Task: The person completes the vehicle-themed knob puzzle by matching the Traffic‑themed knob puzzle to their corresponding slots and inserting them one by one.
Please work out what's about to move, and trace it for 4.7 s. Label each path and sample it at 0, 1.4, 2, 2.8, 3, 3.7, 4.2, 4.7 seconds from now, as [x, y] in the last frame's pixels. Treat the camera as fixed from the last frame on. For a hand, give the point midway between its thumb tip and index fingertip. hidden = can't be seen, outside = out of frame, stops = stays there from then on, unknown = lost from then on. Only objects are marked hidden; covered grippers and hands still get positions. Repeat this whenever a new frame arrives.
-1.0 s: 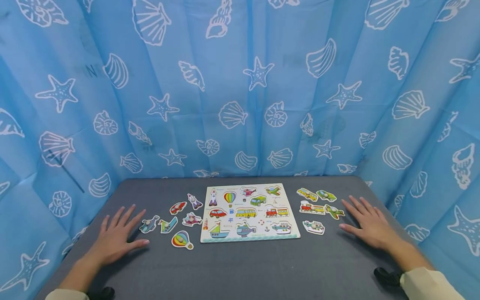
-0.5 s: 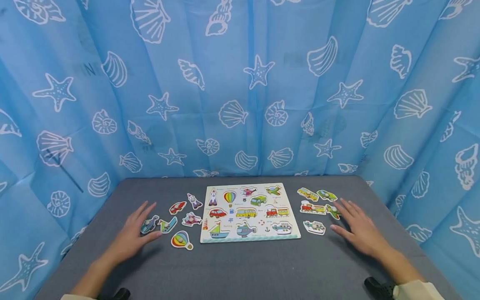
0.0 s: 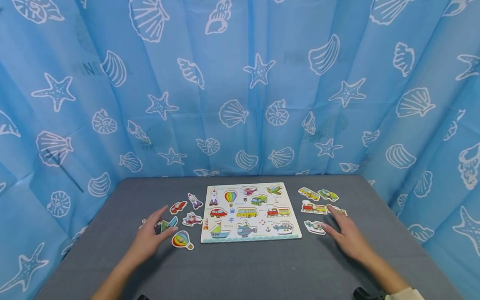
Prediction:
white ship puzzle piece: [315, 227] [314, 226] [314, 227] [312, 225] [309, 225] [293, 224] [284, 227] [281, 227]
left hand: [176, 217] [215, 230] [214, 235] stops
right hand: [329, 215] [318, 226] [319, 228] [318, 227] [315, 226] [298, 222] [289, 227] [286, 229]

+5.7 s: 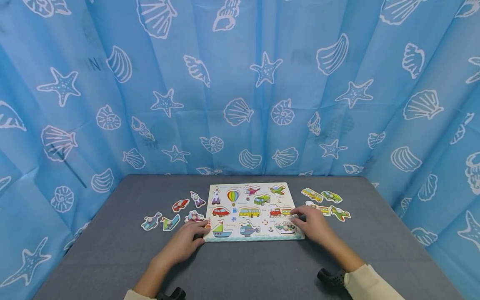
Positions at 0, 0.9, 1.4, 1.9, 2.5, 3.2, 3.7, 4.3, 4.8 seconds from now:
red train puzzle piece: [319, 209] [319, 209] [316, 208] [317, 208] [317, 209] [311, 209] [303, 209] [291, 209] [284, 211]
right hand: [296, 217] [311, 209] [316, 209] [320, 209] [321, 210] [315, 209] [306, 208] [295, 209] [287, 211]

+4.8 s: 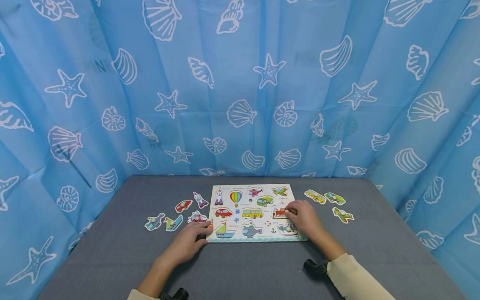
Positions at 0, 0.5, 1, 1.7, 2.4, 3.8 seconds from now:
right hand: [290, 212] [287, 214] [286, 213] [290, 214] [313, 214] [343, 214]

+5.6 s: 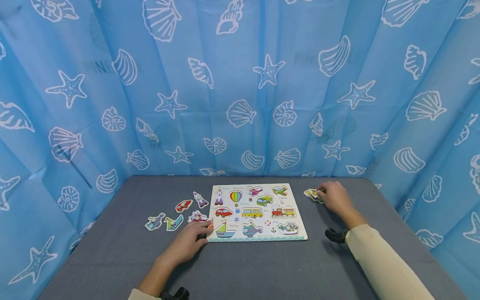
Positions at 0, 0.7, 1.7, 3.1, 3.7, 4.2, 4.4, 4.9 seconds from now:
green airplane puzzle piece: [315, 193] [297, 190] [280, 190] stops
right hand: [322, 192] [301, 189] [283, 189] [288, 186] [311, 188] [320, 195] stops

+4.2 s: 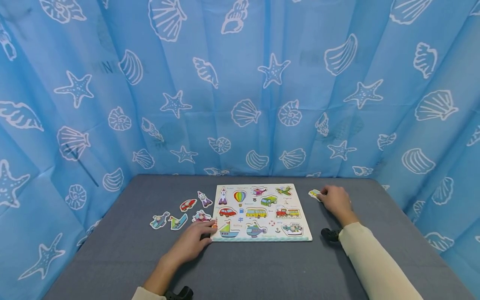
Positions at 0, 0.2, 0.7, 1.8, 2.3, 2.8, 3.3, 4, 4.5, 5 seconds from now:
yellow bus puzzle piece: [319, 196] [319, 196] [317, 197] [294, 200] [279, 205] [267, 210] [259, 212] stops
right hand: [325, 195] [325, 195] [322, 195] [297, 199] [283, 204] [271, 208] [262, 211] [259, 212] stops

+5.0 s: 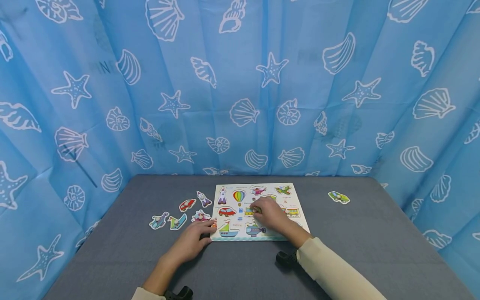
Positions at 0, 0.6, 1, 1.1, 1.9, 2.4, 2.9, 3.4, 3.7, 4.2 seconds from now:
green truck puzzle piece: [339, 197] [339, 197] [339, 197] [339, 197] [339, 197] [339, 197] [339, 197] [338, 197] [337, 196] [329, 195]
right hand: [257, 212] [267, 213] [282, 210] [287, 209] [318, 197] [333, 196] [342, 196] [343, 196] [343, 196] [333, 193]

